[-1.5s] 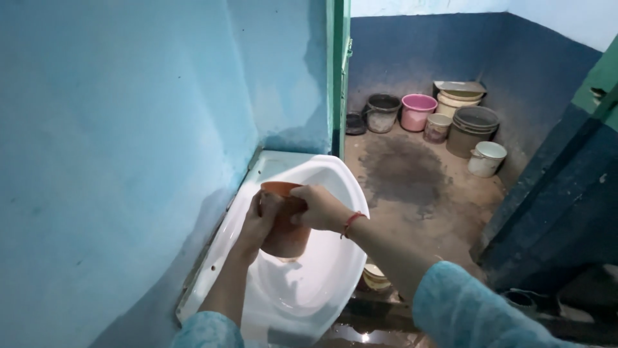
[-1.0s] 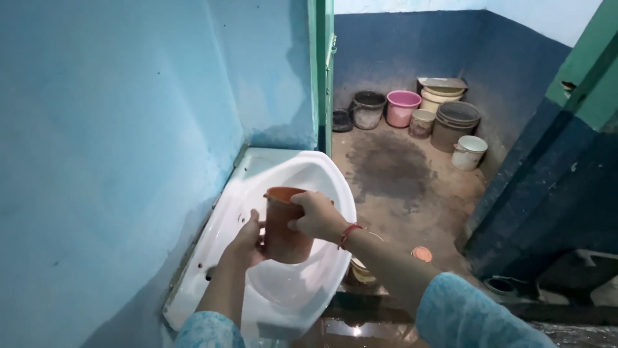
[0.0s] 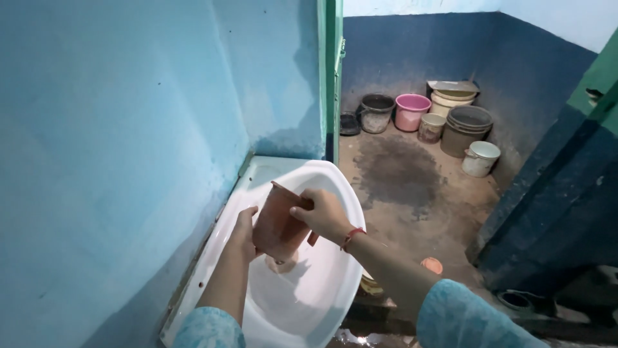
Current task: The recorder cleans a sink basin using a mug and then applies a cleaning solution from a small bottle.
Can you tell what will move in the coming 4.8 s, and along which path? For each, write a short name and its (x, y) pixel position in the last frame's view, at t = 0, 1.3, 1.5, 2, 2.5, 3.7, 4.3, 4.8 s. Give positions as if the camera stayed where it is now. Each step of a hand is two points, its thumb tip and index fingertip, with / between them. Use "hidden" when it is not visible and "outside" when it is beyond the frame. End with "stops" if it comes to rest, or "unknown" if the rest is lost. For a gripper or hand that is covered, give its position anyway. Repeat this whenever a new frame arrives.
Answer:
orange-brown plastic mug: (281, 222) (295, 226) (319, 231) (354, 222) (349, 230) (337, 257) (359, 236) (376, 227)
left hand: (253, 206)/(260, 213) (268, 235)/(276, 235) (284, 234)/(291, 232) (319, 237)/(322, 239) (329, 265)/(325, 253) (274, 293)/(253, 260) (275, 272)/(278, 271) (312, 212)/(314, 218)
right hand: (292, 209)/(297, 207) (290, 256)/(305, 249) (319, 258)/(321, 258) (359, 249)/(357, 250) (357, 262)/(352, 264) (323, 285)/(320, 283) (351, 258)/(358, 249) (378, 241)/(379, 236)

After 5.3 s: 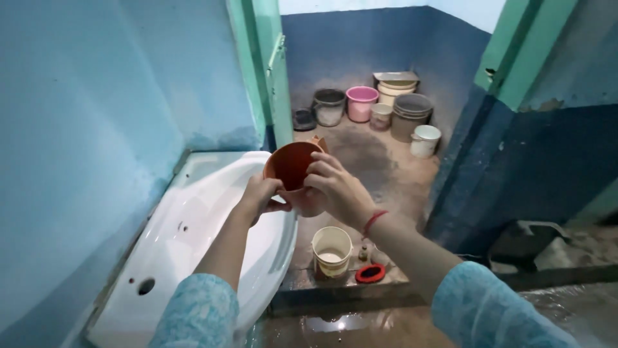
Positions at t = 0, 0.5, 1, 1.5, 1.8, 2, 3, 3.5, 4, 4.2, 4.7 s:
orange-brown plastic mug: (298, 178) (337, 180) (348, 195) (332, 222) (330, 234) (330, 236) (333, 240) stops
left hand: (282, 187)/(288, 177) (321, 188)/(311, 178) (329, 204)/(323, 195) (320, 229)/(316, 223) (319, 238)/(317, 229) (322, 242)/(320, 235) (329, 189)/(332, 182) (253, 213)/(248, 195) (184, 232)/(193, 200) (184, 220)/(199, 192) (194, 210)/(199, 177)
right hand: (315, 191)/(308, 184) (354, 194)/(349, 191) (368, 208)/(360, 203) (351, 242)/(341, 227) (344, 252)/(337, 236) (345, 254)/(338, 240) (341, 201)/(336, 198) (264, 216)/(255, 212) (262, 243)/(260, 231) (274, 216)/(267, 193) (255, 236)/(249, 221)

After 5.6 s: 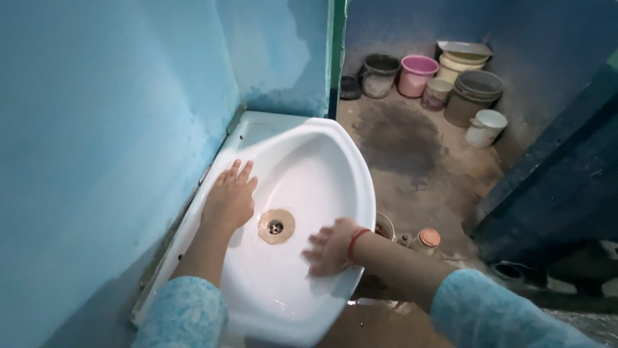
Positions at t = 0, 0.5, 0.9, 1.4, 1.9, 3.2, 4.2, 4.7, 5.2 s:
left hand: (248, 195)/(254, 176) (243, 248)/(248, 242) (251, 265)/(257, 252) (247, 267)/(251, 267) (253, 268)/(246, 271) (236, 228)/(249, 234) (242, 267)/(253, 246) (344, 291)/(319, 261) (342, 227)/(330, 227)
right hand: (313, 277)/(311, 253) (322, 273)/(330, 254) (336, 265)/(337, 254) (318, 283)/(330, 267) (309, 263)/(324, 248) (248, 343)/(238, 296) (260, 331)/(274, 292) (341, 277)/(335, 257) (339, 234)/(382, 202)

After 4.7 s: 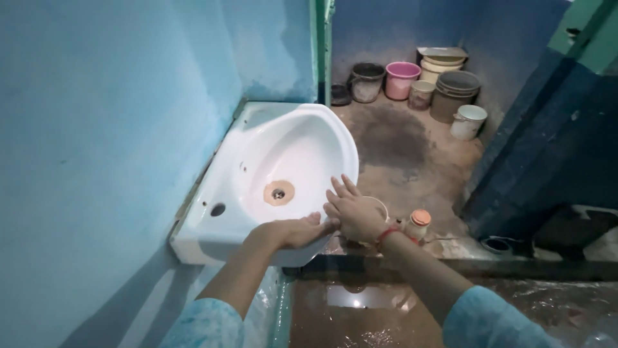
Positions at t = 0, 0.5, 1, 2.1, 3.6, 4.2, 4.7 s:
left hand: (336, 224)/(315, 213) (333, 185)/(323, 193) (334, 147)/(337, 143) (314, 130)/(306, 128) (228, 171)/(245, 183) (249, 169)/(261, 143) (243, 168)/(256, 138)
right hand: (334, 224)/(329, 210) (330, 187)/(364, 160) (344, 161)/(353, 166) (319, 129)/(324, 131) (338, 184)/(326, 165) (314, 169)/(308, 149) (306, 186)/(298, 167)

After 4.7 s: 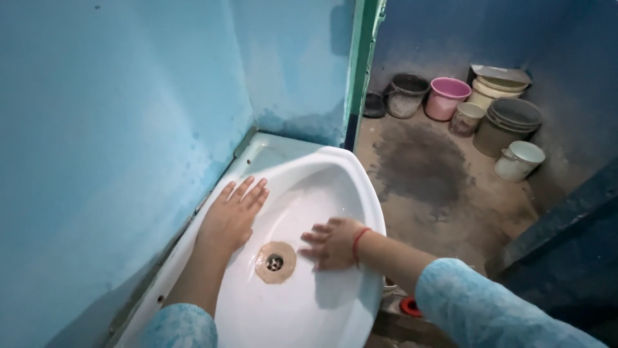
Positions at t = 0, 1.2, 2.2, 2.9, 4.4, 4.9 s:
left hand: (245, 228)/(266, 191) (262, 213)/(258, 168) (243, 222)/(246, 193) (244, 305)/(249, 262) (246, 276)/(259, 235) (249, 249)/(264, 214)
right hand: (317, 260)/(312, 227) (292, 188)/(281, 158) (351, 224)/(353, 190) outside/(311, 329) outside/(294, 336) outside/(294, 315)

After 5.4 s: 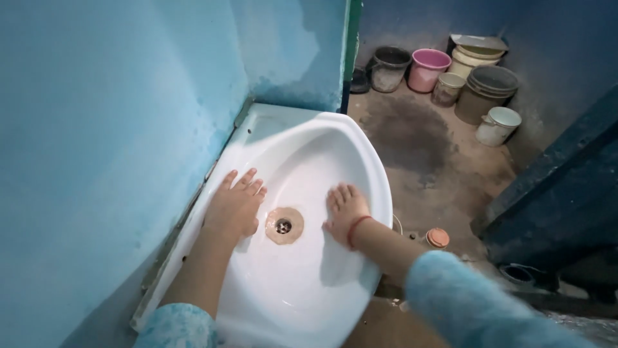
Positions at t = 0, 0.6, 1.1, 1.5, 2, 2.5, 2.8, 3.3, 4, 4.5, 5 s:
left hand: (252, 218)/(264, 189) (254, 218)/(261, 187) (258, 204)/(264, 187) (251, 209)/(265, 200) (279, 277)/(260, 248) (285, 282)/(264, 253) (271, 283)/(261, 267) (261, 275)/(260, 266) (246, 242)/(230, 199) (259, 191)/(248, 159) (276, 154)/(277, 127)
right hand: (328, 225)/(328, 194) (309, 204)/(318, 177) (276, 247)/(259, 232) (299, 301)/(288, 285) (330, 285)/(327, 267) (330, 276)/(334, 268) (337, 273)/(341, 269) (261, 297)/(265, 294) (348, 247)/(355, 213) (354, 190)/(359, 157) (344, 157)/(337, 124)

